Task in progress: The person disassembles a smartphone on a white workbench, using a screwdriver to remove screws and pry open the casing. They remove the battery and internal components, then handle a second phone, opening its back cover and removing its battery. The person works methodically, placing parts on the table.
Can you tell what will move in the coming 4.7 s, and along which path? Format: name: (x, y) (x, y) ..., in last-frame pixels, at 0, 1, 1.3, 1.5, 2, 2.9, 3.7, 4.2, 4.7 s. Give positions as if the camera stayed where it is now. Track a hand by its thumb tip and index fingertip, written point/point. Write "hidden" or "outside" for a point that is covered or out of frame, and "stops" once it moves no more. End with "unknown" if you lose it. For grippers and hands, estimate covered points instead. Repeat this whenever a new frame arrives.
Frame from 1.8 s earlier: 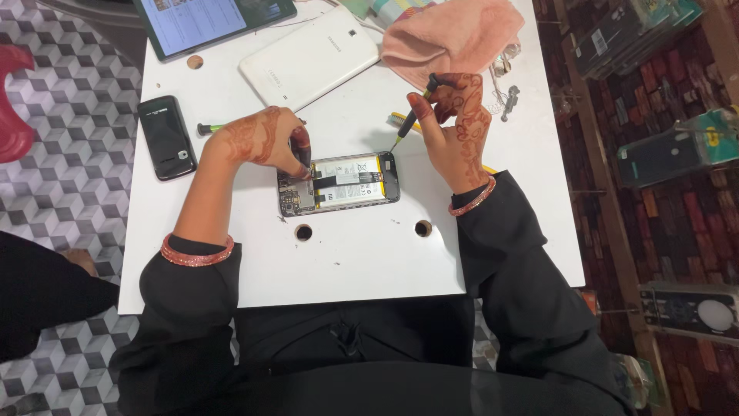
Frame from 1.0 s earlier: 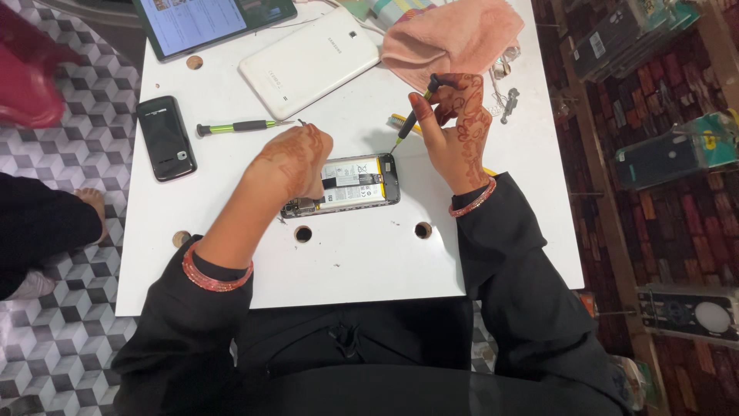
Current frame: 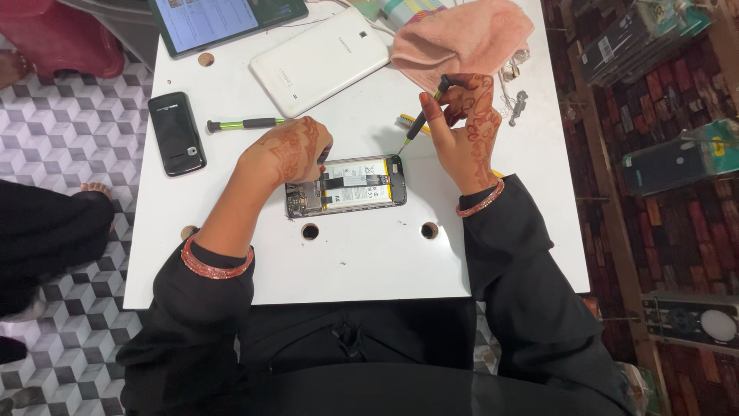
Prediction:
green and black precision screwdriver: (423, 116) (420, 117) (420, 119) (419, 121) (420, 121) (419, 122) (416, 121) (410, 124) (398, 126)
white phone battery with yellow edges: (356, 184) (354, 181) (353, 137) (354, 114) (366, 114) (367, 115) (363, 111) (364, 105) (365, 111)
left hand: (317, 173)/(311, 159) (345, 174)/(340, 149) (331, 126)/(330, 118) (333, 106)/(332, 100) (327, 104)/(335, 107) (336, 118)/(334, 108) (334, 113)/(327, 100) (359, 129)/(326, 91) (366, 144)/(335, 105)
right hand: (424, 97)/(449, 81) (421, 97)/(446, 80) (419, 99)/(444, 82) (419, 101)/(444, 84) (419, 102)/(443, 84) (418, 103)/(441, 86) (418, 101)/(443, 82) (407, 121)/(427, 91) (392, 143)/(396, 104)

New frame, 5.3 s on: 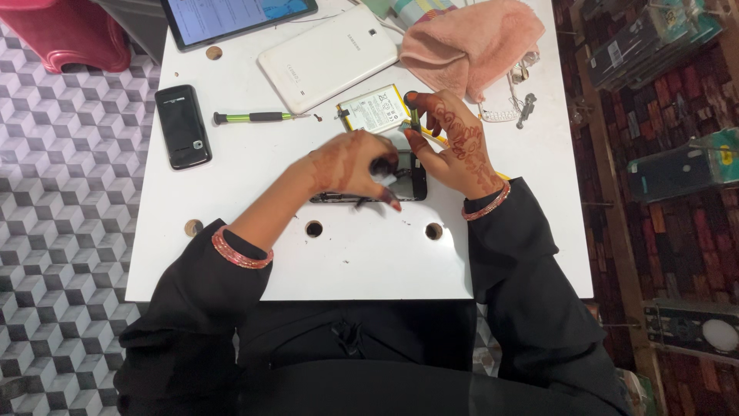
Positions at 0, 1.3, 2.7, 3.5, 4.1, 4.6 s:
left hand: (395, 208)/(388, 170) (336, 90)/(329, 91) (250, 50)/(187, 2) (374, 186)/(360, 166) (350, 174)/(329, 162) (347, 116)/(336, 115)

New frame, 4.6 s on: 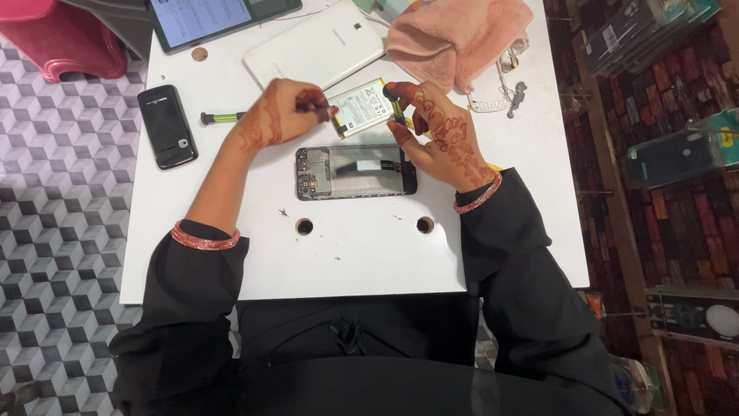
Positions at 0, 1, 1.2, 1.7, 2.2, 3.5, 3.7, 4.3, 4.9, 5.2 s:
green and black precision screwdriver: (232, 117) (232, 117) (232, 117) (232, 117) (247, 121) (235, 112) (235, 112) (235, 112) (235, 112) (225, 127)
left hand: (334, 114)/(323, 113) (296, 74)/(288, 80) (275, 64)/(270, 60) (250, 47)/(179, 27) (268, 63)/(214, 29) (246, 45)/(178, 23) (238, 39)/(165, 22) (247, 51)/(186, 27) (319, 106)/(307, 90) (335, 173)/(332, 140)

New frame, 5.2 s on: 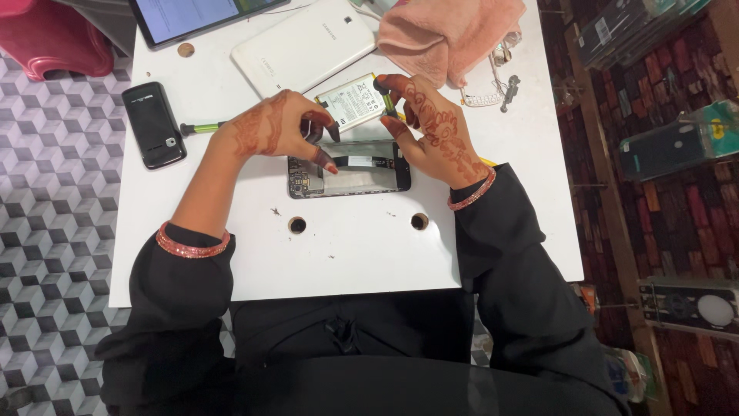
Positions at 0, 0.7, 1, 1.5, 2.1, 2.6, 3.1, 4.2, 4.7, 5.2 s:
green and black precision screwdriver: (389, 105) (399, 106) (382, 123) (367, 135) (365, 139) (360, 138) (364, 137) (367, 140) stops
green and black precision screwdriver: (212, 127) (191, 160) stops
left hand: (329, 171)/(325, 137) (316, 171)/(304, 145) (321, 167)/(303, 147) (327, 169)/(303, 146) (314, 189)/(305, 144) (311, 195)/(306, 143) (306, 182)/(300, 143) (295, 194)/(316, 138) (299, 200)/(326, 130) (300, 208)/(327, 132)
right hand: (385, 121)/(381, 79) (395, 110)/(427, 80) (380, 127)/(416, 93) (367, 135)/(384, 102) (368, 142)/(373, 130) (365, 139)/(371, 128) (365, 140)/(373, 129) (364, 149)/(372, 132) stops

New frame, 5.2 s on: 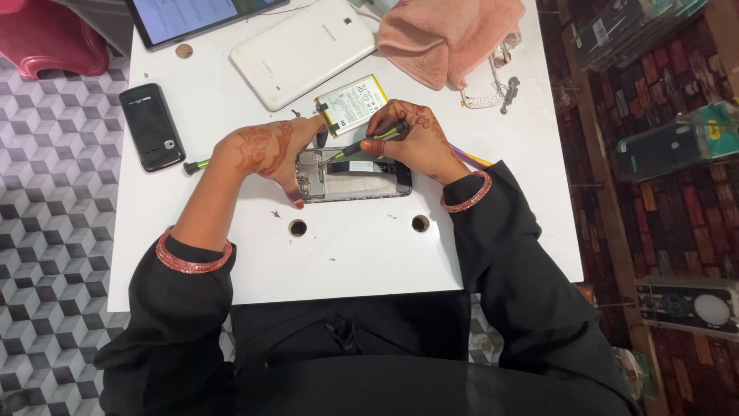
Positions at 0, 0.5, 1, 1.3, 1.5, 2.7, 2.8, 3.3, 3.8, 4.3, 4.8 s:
green and black precision screwdriver: (368, 142) (362, 143) (370, 132) (394, 116) (406, 112) (423, 106) (423, 105) (416, 111) stops
small phone motherboard: (309, 176) (310, 175) (294, 158) (258, 179) (255, 184) (257, 171) stops
left hand: (298, 210)/(325, 134) (299, 210)/(328, 130) (306, 171)/(317, 128) (278, 168)/(276, 144) (275, 176)/(274, 147) (369, 207)/(381, 159) stops
right hand: (362, 148)/(373, 135) (359, 149)/(369, 138) (369, 136)/(380, 114) (403, 89)/(415, 63) (417, 75)/(421, 60) (433, 80)/(438, 63) (432, 81)/(438, 63) (425, 87)/(426, 71) (401, 108)/(413, 74) (403, 122)/(417, 87) (413, 122)/(429, 77)

